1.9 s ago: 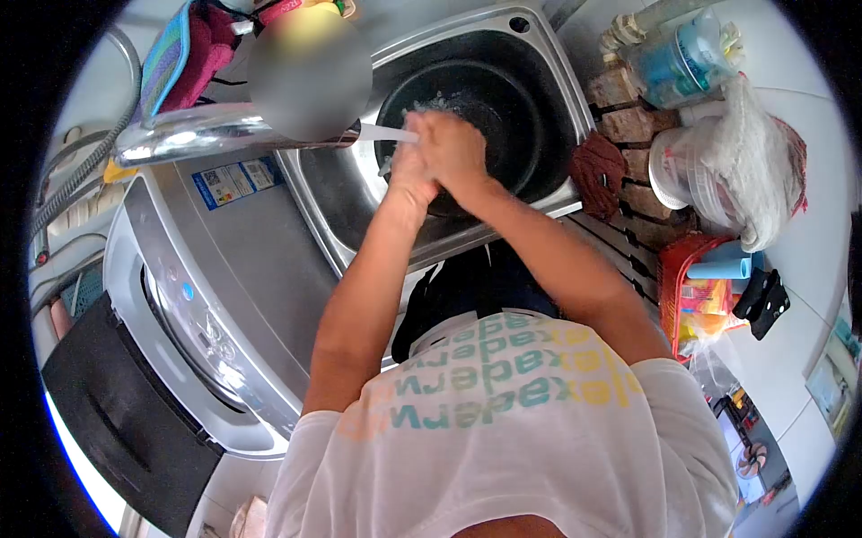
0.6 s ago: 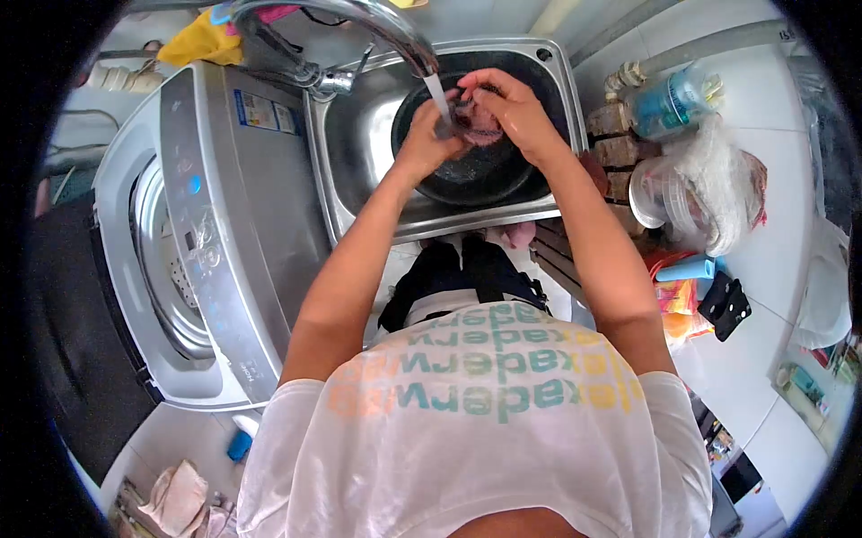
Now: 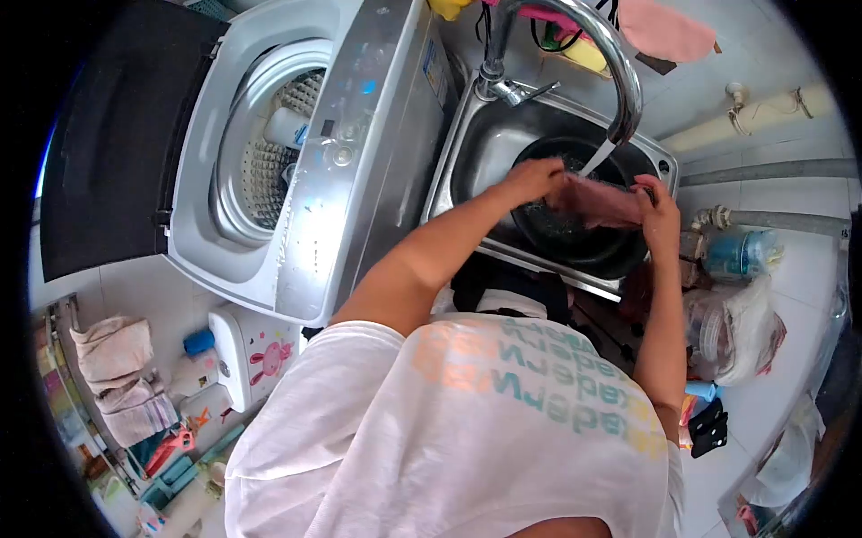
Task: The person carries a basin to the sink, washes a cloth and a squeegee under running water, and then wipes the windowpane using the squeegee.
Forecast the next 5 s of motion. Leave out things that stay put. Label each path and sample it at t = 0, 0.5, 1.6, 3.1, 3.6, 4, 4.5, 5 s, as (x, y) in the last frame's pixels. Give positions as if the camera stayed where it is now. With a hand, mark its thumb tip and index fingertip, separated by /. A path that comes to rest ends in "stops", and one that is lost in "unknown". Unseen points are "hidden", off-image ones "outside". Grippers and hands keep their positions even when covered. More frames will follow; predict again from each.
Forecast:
pink cleaning cloth: (598, 200) (588, 203) hidden hidden (494, 179) (482, 173) (473, 149) (478, 153)
dark round basin: (576, 202) (576, 202) (576, 202) (576, 202) (566, 200) (597, 206) (636, 192) (568, 195)
left hand: (564, 181)/(557, 176) (599, 181)/(599, 184) (584, 210)/(595, 202) (536, 159)/(531, 172) (506, 124)/(503, 133) (500, 106)/(491, 119) (492, 81)/(479, 96) (499, 84)/(489, 97)
right hand: (641, 189)/(640, 179) (600, 182)/(588, 182) (593, 191)/(573, 190) (524, 203)/(532, 195) (612, 230)/(624, 236) (626, 203)/(637, 204) (651, 199)/(659, 195) (616, 227)/(621, 221)

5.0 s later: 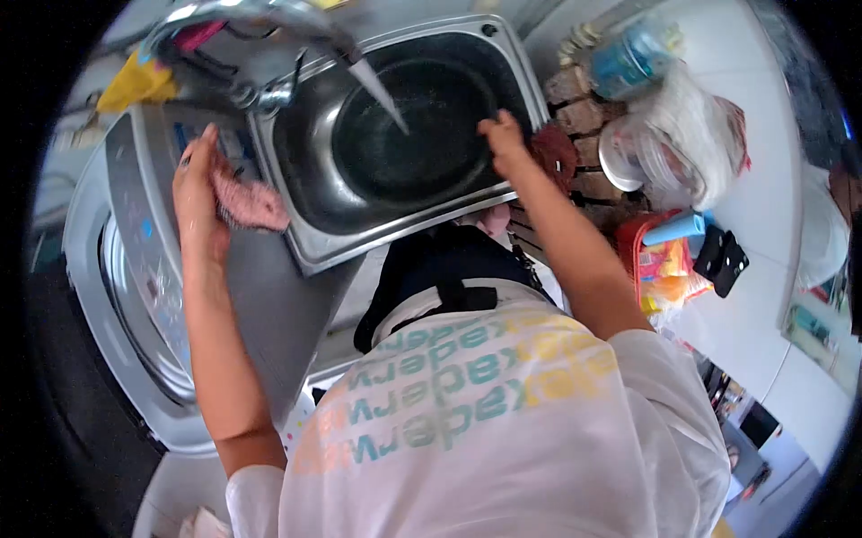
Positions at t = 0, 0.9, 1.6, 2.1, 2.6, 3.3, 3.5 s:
pink cleaning cloth: (248, 200) (256, 197) (262, 216) (251, 236) (260, 226) (296, 284) (314, 358)
dark round basin: (414, 128) (393, 139) stops
left hand: (211, 128)/(214, 147) (219, 121)/(217, 149) (236, 146)/(240, 174) (222, 174)/(231, 191) (234, 165)/(239, 184) (264, 223)/(267, 237) (281, 300)/(288, 310)
right hand: (476, 123)/(480, 112) (467, 109)/(485, 97) (505, 90)/(516, 75) (511, 84)/(526, 68) (508, 87)/(519, 71) (491, 93)/(499, 73) (490, 76)/(494, 58)

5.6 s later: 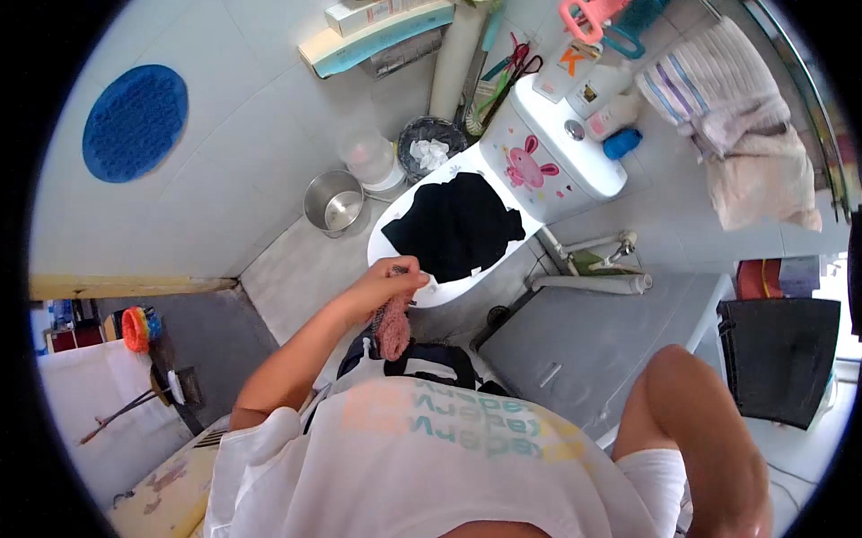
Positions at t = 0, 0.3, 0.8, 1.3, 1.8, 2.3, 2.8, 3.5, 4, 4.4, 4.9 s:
pink cleaning cloth: hidden (341, 220) (408, 155) (488, 96) (504, 79) (507, 75) (499, 84) hidden hidden hidden hidden
dark tongs and green brush bunch: (498, 89) (498, 89) (498, 89) (510, 74) (520, 66) (521, 64) (514, 72) (512, 76) (501, 82) stops

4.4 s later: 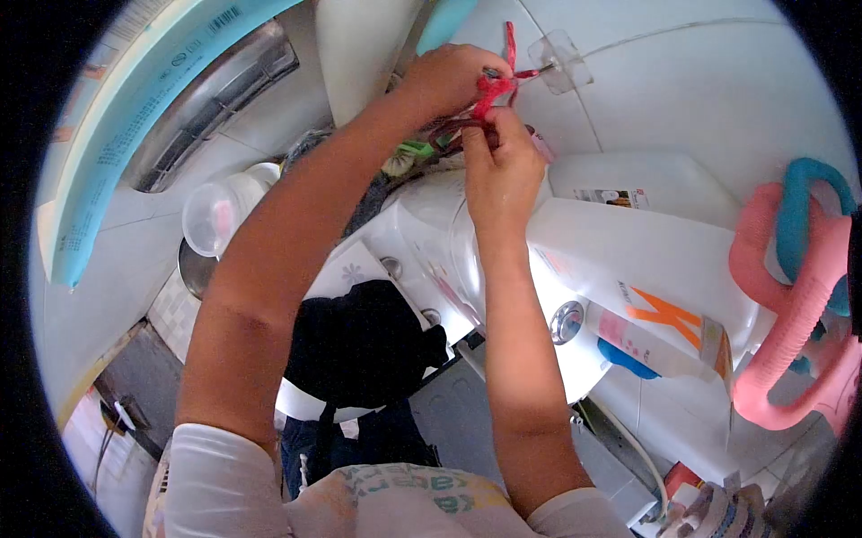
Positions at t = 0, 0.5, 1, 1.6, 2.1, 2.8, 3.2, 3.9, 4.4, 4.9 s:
pink cleaning cloth: hidden hidden (438, 110) (452, 104) (456, 97) (430, 126) (411, 147) (316, 517) outside (156, 477)
teal brush with red loop: hidden hidden hidden hidden hidden hidden (434, 108) (359, 311) (184, 458) (156, 427)
dark tongs and green brush bunch: (434, 145) (441, 143) (440, 145) (455, 144) (454, 139) (457, 146) (488, 136) (475, 149) (458, 157) (428, 162)
left hand: (503, 84)/(495, 76) (514, 80)/(502, 67) (508, 78)/(501, 70) (518, 78)/(515, 68) (530, 60)/(519, 70) (520, 79)/(520, 64) (444, 130)/(433, 130) outside/(242, 503) unknown
right hand: (473, 131)/(481, 122) (477, 125)/(483, 116) (479, 127)/(489, 116) (507, 117)/(509, 112) (502, 122)/(509, 109) (500, 124)/(509, 112) (540, 119)/(538, 119) (537, 120)/(537, 119) (533, 127)/(537, 124) (514, 99)/(529, 93)

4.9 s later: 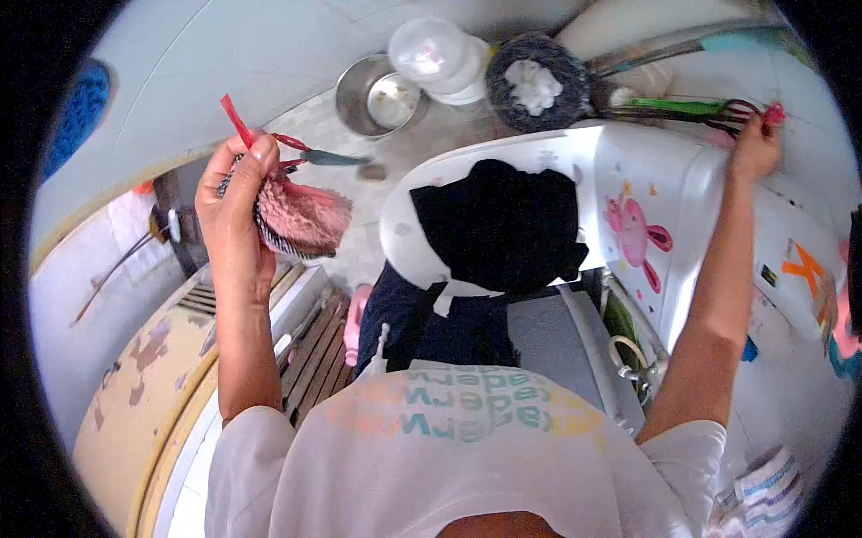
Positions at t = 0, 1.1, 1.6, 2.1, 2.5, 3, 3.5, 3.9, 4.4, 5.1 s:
pink cleaning cloth: (296, 215) (266, 217) (276, 213) (337, 200) (525, 149) (727, 131) (734, 128) (747, 137) (747, 132) (744, 112)
teal brush with red loop: (337, 160) (307, 159) (338, 137) (362, 146) (520, 126) hidden hidden hidden hidden hidden
dark tongs and green brush bunch: (687, 110) (686, 101) (698, 103) (695, 107) (663, 113) (680, 121) (698, 130) (696, 128) (694, 127) (688, 109)
left hand: (261, 140)/(262, 135) (232, 167)/(236, 167) (247, 166)/(248, 166) (326, 160)/(326, 147) (553, 155)/(560, 143) (739, 142)/(736, 134) (776, 144)/(770, 141) (772, 154)/(776, 148) (769, 137)/(771, 128) (767, 112)/(770, 104)
right hand: (756, 113)/(760, 114) (766, 106)/(777, 115) (771, 107)/(778, 118) (761, 116)/(766, 119) (719, 133)/(725, 127) (733, 174)/(744, 164) (767, 160)/(777, 154) (773, 152)/(783, 153) (772, 142)/(780, 146) (770, 124)/(778, 130)

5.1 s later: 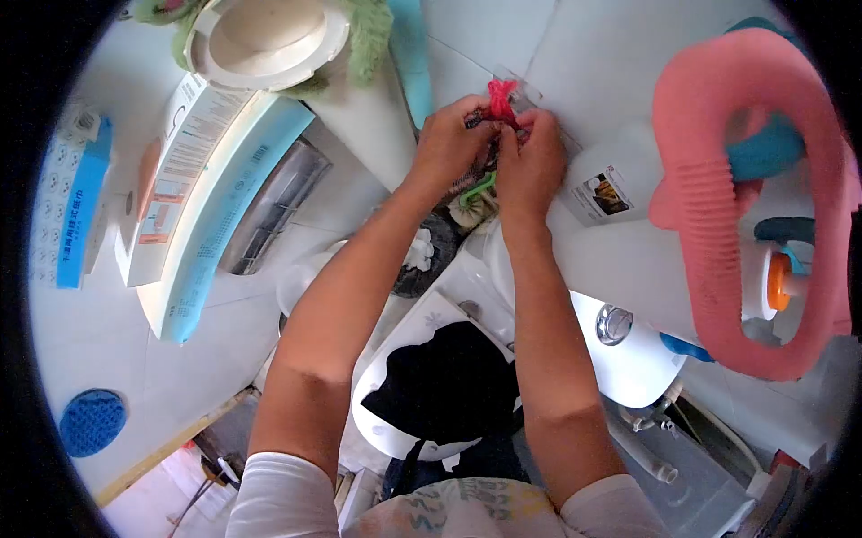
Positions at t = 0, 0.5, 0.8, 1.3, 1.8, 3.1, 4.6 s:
pink cleaning cloth: (474, 161) (469, 147) (463, 161) (419, 321) (384, 343) (390, 309) (316, 458)
dark tongs and green brush bunch: (482, 186) (481, 175) (482, 178) (491, 168) stops
trash bin with black liner: (422, 252) (422, 252) (422, 252) (422, 252) (422, 252) (400, 251) (318, 378)
left hand: (494, 122)/(493, 107) (492, 103)/(487, 88) (482, 121)/(477, 102) (430, 281)/(426, 273) (387, 307)/(386, 308) (379, 286)/(380, 286) (296, 436)/(293, 424)
right hand: (513, 126)/(524, 121) (509, 116)/(519, 114) (506, 123)/(511, 118) (492, 251)/(490, 240) (487, 253)/(484, 246) (486, 255)/(489, 255) (475, 262)/(475, 254)

